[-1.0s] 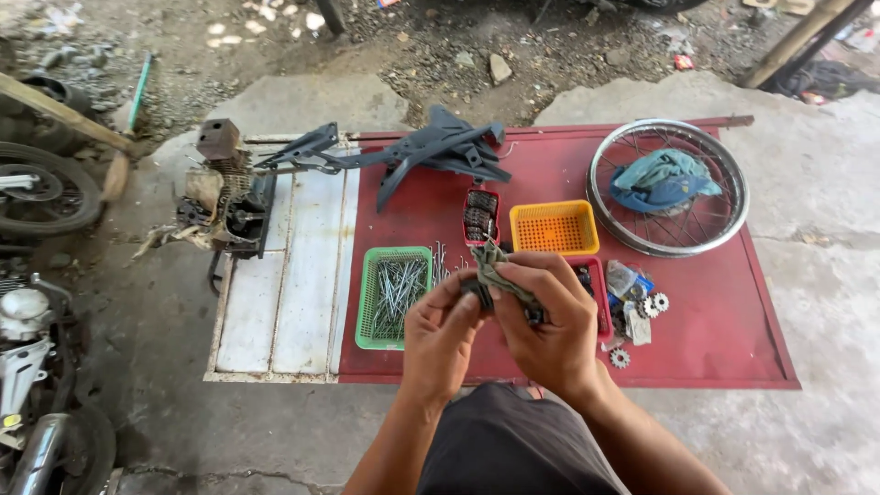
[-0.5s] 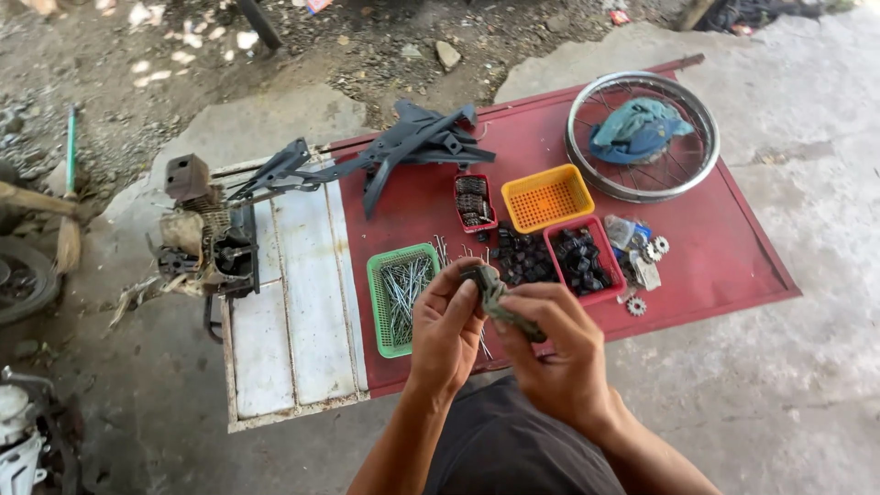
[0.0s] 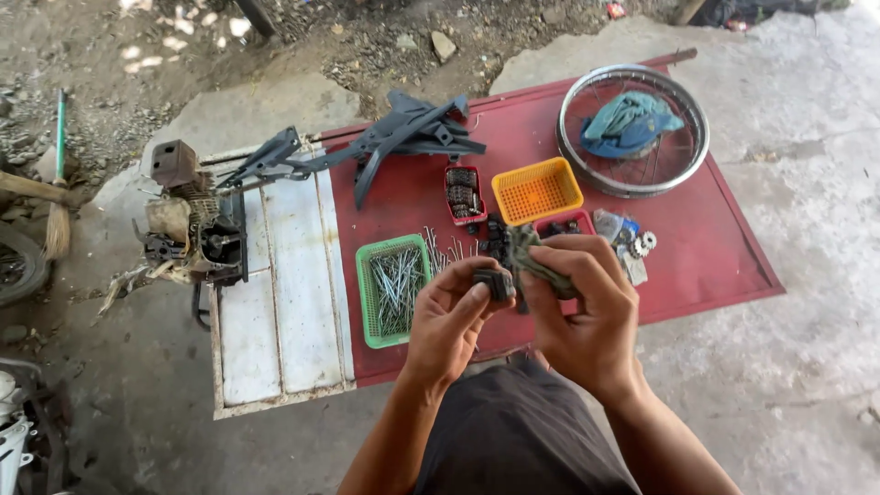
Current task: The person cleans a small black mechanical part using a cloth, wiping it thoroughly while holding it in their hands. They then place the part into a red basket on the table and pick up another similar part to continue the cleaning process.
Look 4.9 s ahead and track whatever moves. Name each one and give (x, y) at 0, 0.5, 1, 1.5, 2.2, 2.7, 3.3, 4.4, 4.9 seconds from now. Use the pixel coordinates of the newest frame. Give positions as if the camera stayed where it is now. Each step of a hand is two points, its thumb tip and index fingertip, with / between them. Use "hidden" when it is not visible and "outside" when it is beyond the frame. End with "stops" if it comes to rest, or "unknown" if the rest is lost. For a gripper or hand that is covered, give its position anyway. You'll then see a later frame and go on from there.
small black mechanical part: (494, 283) (549, 269) (557, 270) (489, 273) (526, 267) (580, 278) (485, 281) (511, 258) (471, 266)
olive green cloth: (531, 260) (612, 262) (594, 247) (540, 259) (554, 250) (577, 240) (527, 257) (563, 251) (506, 260)
left hand: (486, 291)/(493, 264) (541, 279)/(537, 255) (559, 276)/(549, 252) (488, 279)/(487, 255) (539, 274)/(528, 248) (588, 283)/(581, 245) (484, 292)/(486, 263) (499, 263)/(491, 247) (489, 273)/(477, 249)
right hand: (527, 265)/(530, 250) (615, 271)/(611, 254) (596, 269)/(592, 237) (545, 276)/(555, 268) (543, 283)/(556, 249) (594, 258)/(588, 235) (523, 285)/(537, 264) (567, 271)/(566, 257) (506, 271)/(501, 267)

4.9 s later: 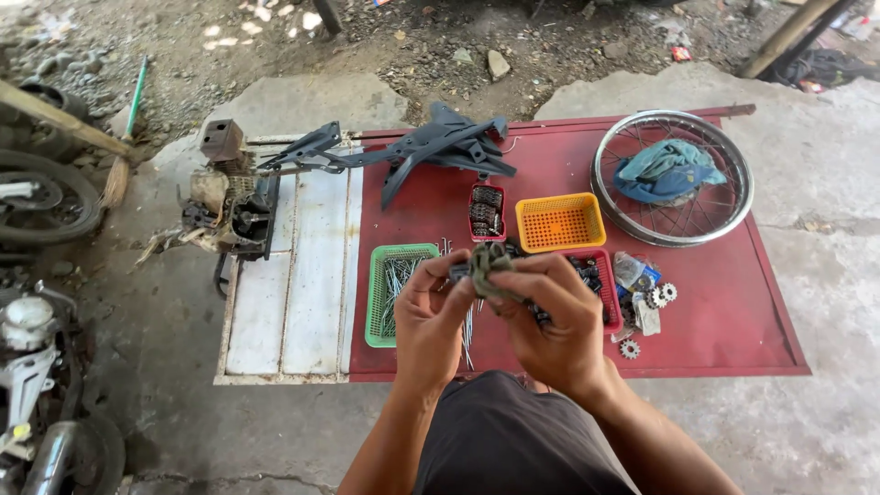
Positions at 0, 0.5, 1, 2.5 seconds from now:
small black mechanical part: (461, 272) (428, 255) (508, 278) (434, 263)
olive green cloth: (490, 271) (448, 274) (548, 263) (451, 284)
left hand: (476, 282)/(470, 257) (427, 261)/(436, 241) (506, 286)/(513, 256) (425, 275)/(444, 254)
right hand: (487, 282)/(482, 277) (445, 292)/(443, 284) (541, 278)/(546, 267) (445, 308)/(452, 299)

